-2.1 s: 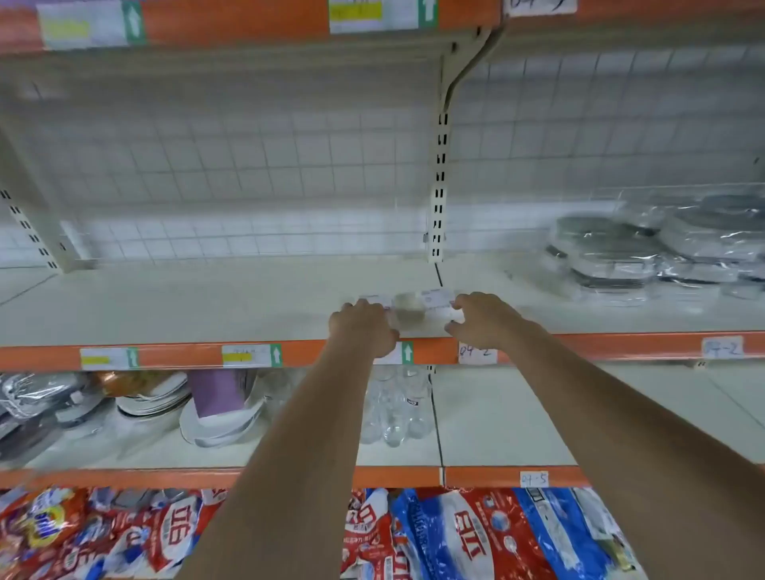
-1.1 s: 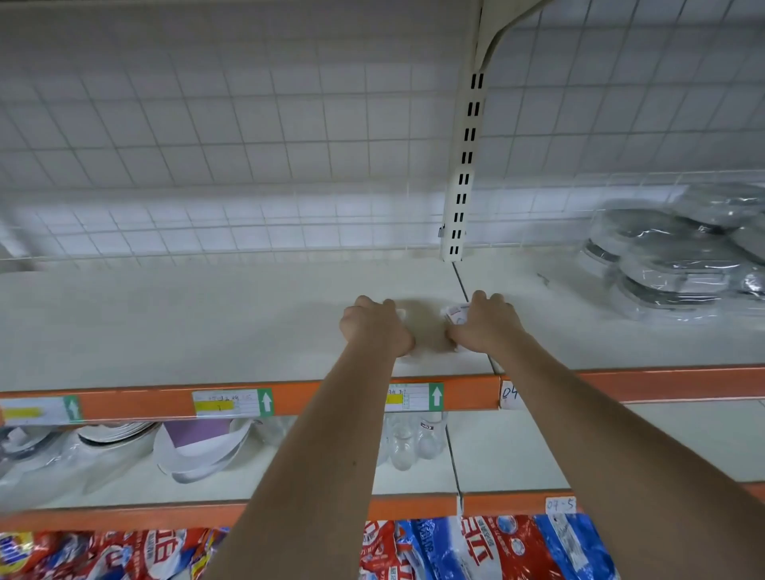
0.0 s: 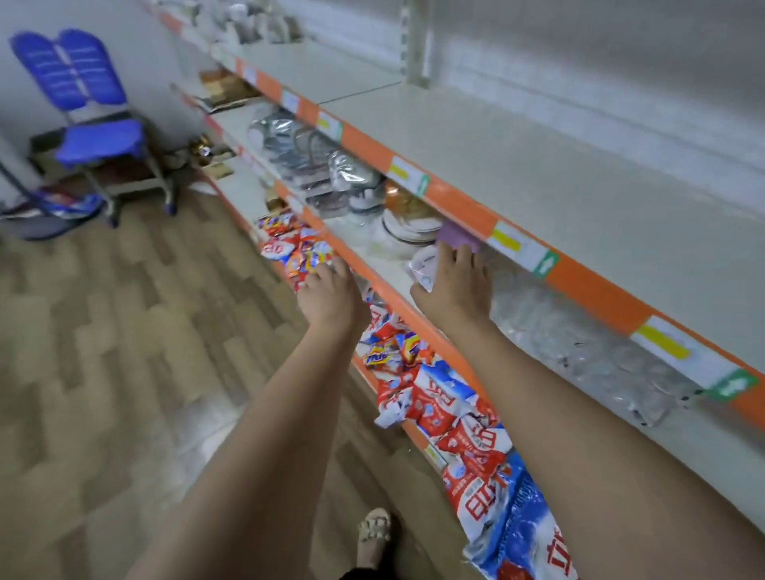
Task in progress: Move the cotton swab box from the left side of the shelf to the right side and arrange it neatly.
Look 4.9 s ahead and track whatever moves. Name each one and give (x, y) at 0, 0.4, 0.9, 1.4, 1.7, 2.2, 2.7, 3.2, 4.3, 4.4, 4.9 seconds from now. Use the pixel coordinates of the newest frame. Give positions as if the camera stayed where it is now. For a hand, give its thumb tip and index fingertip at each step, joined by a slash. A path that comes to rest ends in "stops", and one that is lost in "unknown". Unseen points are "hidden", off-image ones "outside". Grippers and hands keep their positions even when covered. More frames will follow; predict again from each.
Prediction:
flat white cotton swab packet: (376, 271) (278, 315) (229, 274) (205, 206) (199, 188) (170, 150) (159, 130) (140, 100) (212, 27) (220, 25) (245, 17)
flat white cotton swab packet: (424, 268) (325, 286) (259, 238) (229, 176) (218, 149) (176, 109) (164, 90) (159, 67) outside outside outside
left hand: (358, 302)/(332, 257) (274, 328)/(255, 302) (207, 275)/(195, 250) (179, 189)/(171, 170) (174, 169)/(165, 151) (134, 121)/(129, 107) (124, 100)/(119, 86) (110, 68)/(105, 55) outside outside outside
right hand: (416, 279)/(443, 243) (320, 293)/(337, 260) (255, 244)/(267, 215) (225, 180)/(236, 162) (215, 152)/(222, 134) (167, 111)/(182, 96) (159, 93)/(168, 79) (155, 69)/(161, 54) outside outside outside

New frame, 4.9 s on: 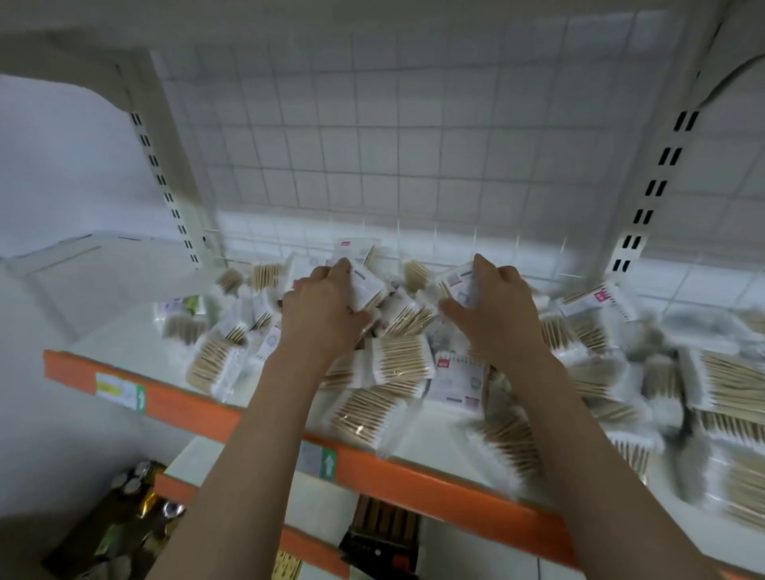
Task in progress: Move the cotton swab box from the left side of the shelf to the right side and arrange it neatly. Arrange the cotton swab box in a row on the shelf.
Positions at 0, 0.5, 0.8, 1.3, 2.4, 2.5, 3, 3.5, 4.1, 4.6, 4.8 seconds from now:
flat white cotton swab packet: (363, 287) (382, 298) (384, 295) (386, 303) (329, 296) (329, 296) (329, 296) hidden hidden hidden hidden
flat white cotton swab packet: (460, 286) (426, 286) (400, 284) (375, 292) (341, 314) (341, 314) hidden hidden hidden hidden hidden
left hand: (373, 308)/(346, 266) (363, 295)/(337, 259) (341, 285)/(319, 245) (326, 288)/(302, 249) (430, 319)/(427, 288) (481, 337)/(471, 306) outside outside outside outside outside
right hand: (441, 297)/(474, 258) (408, 294)/(450, 263) (387, 290)/(437, 264) (360, 298)/(416, 276) (485, 350)/(514, 327) (537, 366)/(566, 336) outside outside outside outside outside

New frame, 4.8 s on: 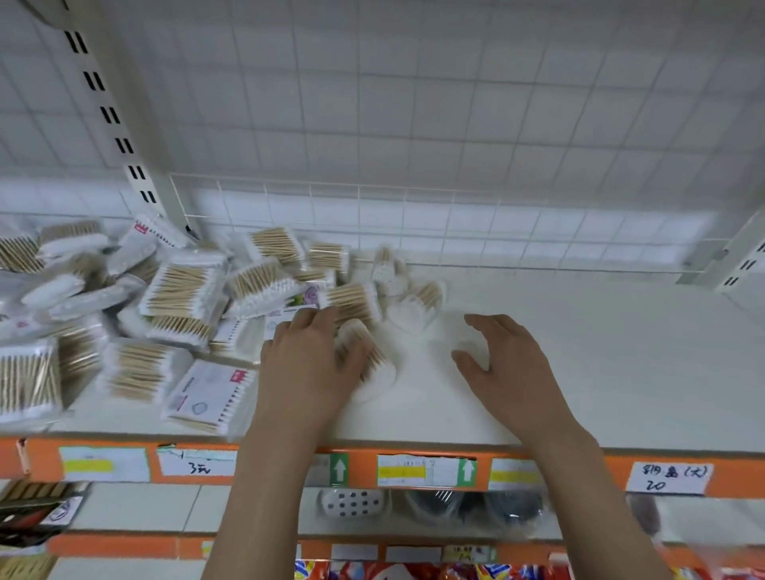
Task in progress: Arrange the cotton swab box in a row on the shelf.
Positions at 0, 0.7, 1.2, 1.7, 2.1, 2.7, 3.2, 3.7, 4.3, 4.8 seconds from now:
clear cotton swab box with green label: (368, 359) (368, 361) (382, 341) (524, 319) (661, 300) (677, 272) (680, 273) (682, 264) (669, 267) (669, 267)
clear cotton swab box with green label: (418, 306) (405, 312) (442, 309) (614, 322) (757, 311) (715, 275) (714, 280) (715, 273) (723, 268) (723, 268)
left hand: (363, 338)/(335, 313) (399, 327)/(350, 337) (399, 328)/(376, 294) (549, 331)/(527, 293) (696, 313)/(669, 263) (705, 287)/(677, 253) (689, 288)/(681, 251) (696, 282)/(683, 236) (572, 282)/(547, 261) (353, 277)/(334, 247)
right hand: (455, 345)/(462, 307) (411, 339)/(389, 282) (434, 322)/(431, 281) (600, 333)/(621, 292) (754, 322)/outside (728, 274)/(727, 248) (738, 275)/(725, 252) (739, 272)/(734, 243) (616, 284)/(609, 258) (427, 269)/(417, 241)

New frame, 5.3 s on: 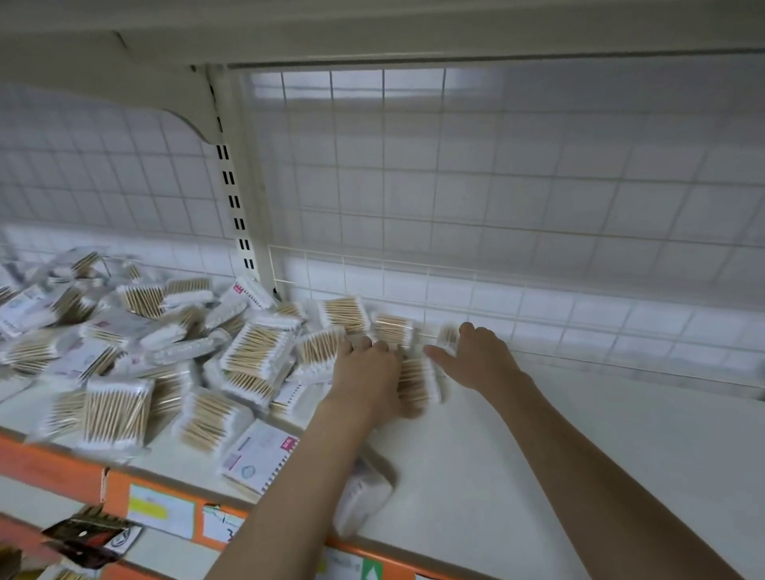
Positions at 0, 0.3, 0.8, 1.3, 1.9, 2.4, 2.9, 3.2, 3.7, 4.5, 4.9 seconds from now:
clear cotton swab box with green label: (415, 381) (416, 381) (486, 377) outside outside outside outside outside stops
clear cotton swab box with green label: (447, 341) (447, 341) (566, 373) outside outside outside outside outside stops
clear cotton swab box with green label: (361, 495) (361, 495) (361, 495) (361, 495) (361, 495) (361, 495) (361, 495) (361, 495) (361, 495) (338, 471) (353, 451)
left hand: (421, 404)/(399, 351) (412, 400)/(398, 345) (492, 392)/(479, 336) outside outside outside outside outside (551, 524)/(504, 454) (175, 502)/(153, 450) (251, 405)/(240, 375)
right hand: (426, 345)/(461, 336) (428, 345)/(460, 339) (564, 382)/(588, 348) outside outside outside outside outside (621, 510)/(595, 450) (296, 504)/(323, 422) (324, 477)/(346, 419)

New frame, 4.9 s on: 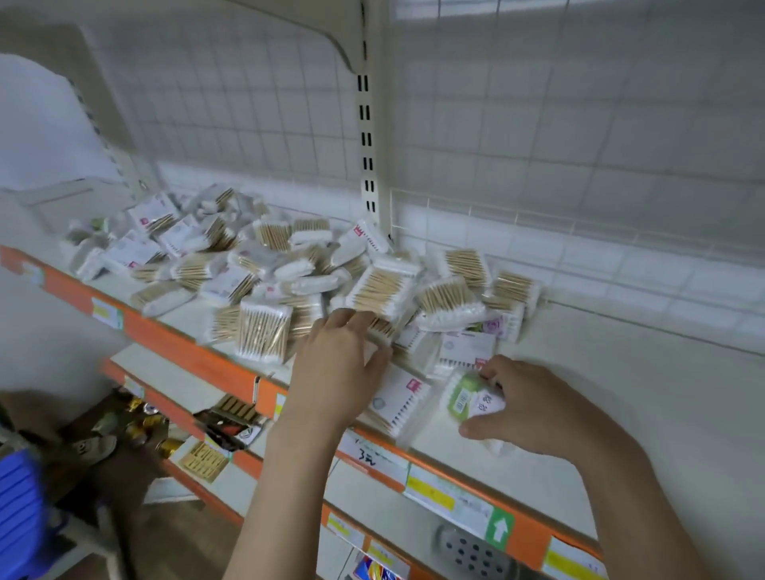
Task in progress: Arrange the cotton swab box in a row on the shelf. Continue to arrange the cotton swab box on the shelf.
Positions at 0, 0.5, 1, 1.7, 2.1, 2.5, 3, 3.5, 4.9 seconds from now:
clear cotton swab box with green label: (477, 404) (465, 354) (544, 389) (689, 426) outside outside outside outside hidden
clear cotton swab box with green label: (500, 323) (500, 323) (526, 318) (569, 310) (734, 431) outside outside outside hidden
left hand: (385, 343)/(373, 314) (397, 305)/(397, 278) (519, 314)/(528, 290) (572, 305)/(583, 285) (757, 438)/(739, 382) outside outside outside (657, 450)/(621, 390)
right hand: (453, 423)/(471, 372) (456, 372)/(471, 323) (530, 402)/(573, 350) (657, 435)/(690, 373) outside outside outside outside outside

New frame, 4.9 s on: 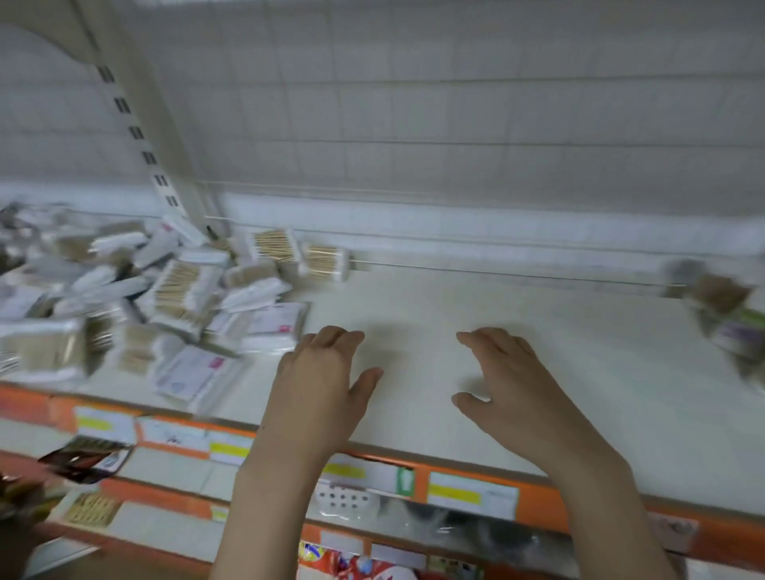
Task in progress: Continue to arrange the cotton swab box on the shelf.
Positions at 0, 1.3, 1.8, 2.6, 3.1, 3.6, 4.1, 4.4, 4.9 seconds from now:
clear cotton swab box: (143, 350) (143, 350) (146, 347) (158, 340) (184, 326) (194, 331) (187, 324) (221, 320) (428, 401)
clear cotton swab box: hidden hidden hidden (115, 286) (115, 286) (152, 290) (100, 260) (66, 243) (285, 349)
left hand: (378, 362)/(363, 324) outside outside/(2, 338) (55, 319)/(66, 293) (140, 311)/(143, 277) (164, 325)/(188, 272) (133, 300)/(134, 239) (125, 289)/(97, 218) (333, 392)/(318, 279)
right hand: (452, 378)/(451, 318) (57, 369)/(75, 328) (104, 361)/(119, 310) (122, 351)/(127, 318) (139, 338)/(154, 296) (147, 341)/(166, 297) (140, 333)/(159, 289) (175, 332)/(191, 280) (405, 424)/(429, 357)

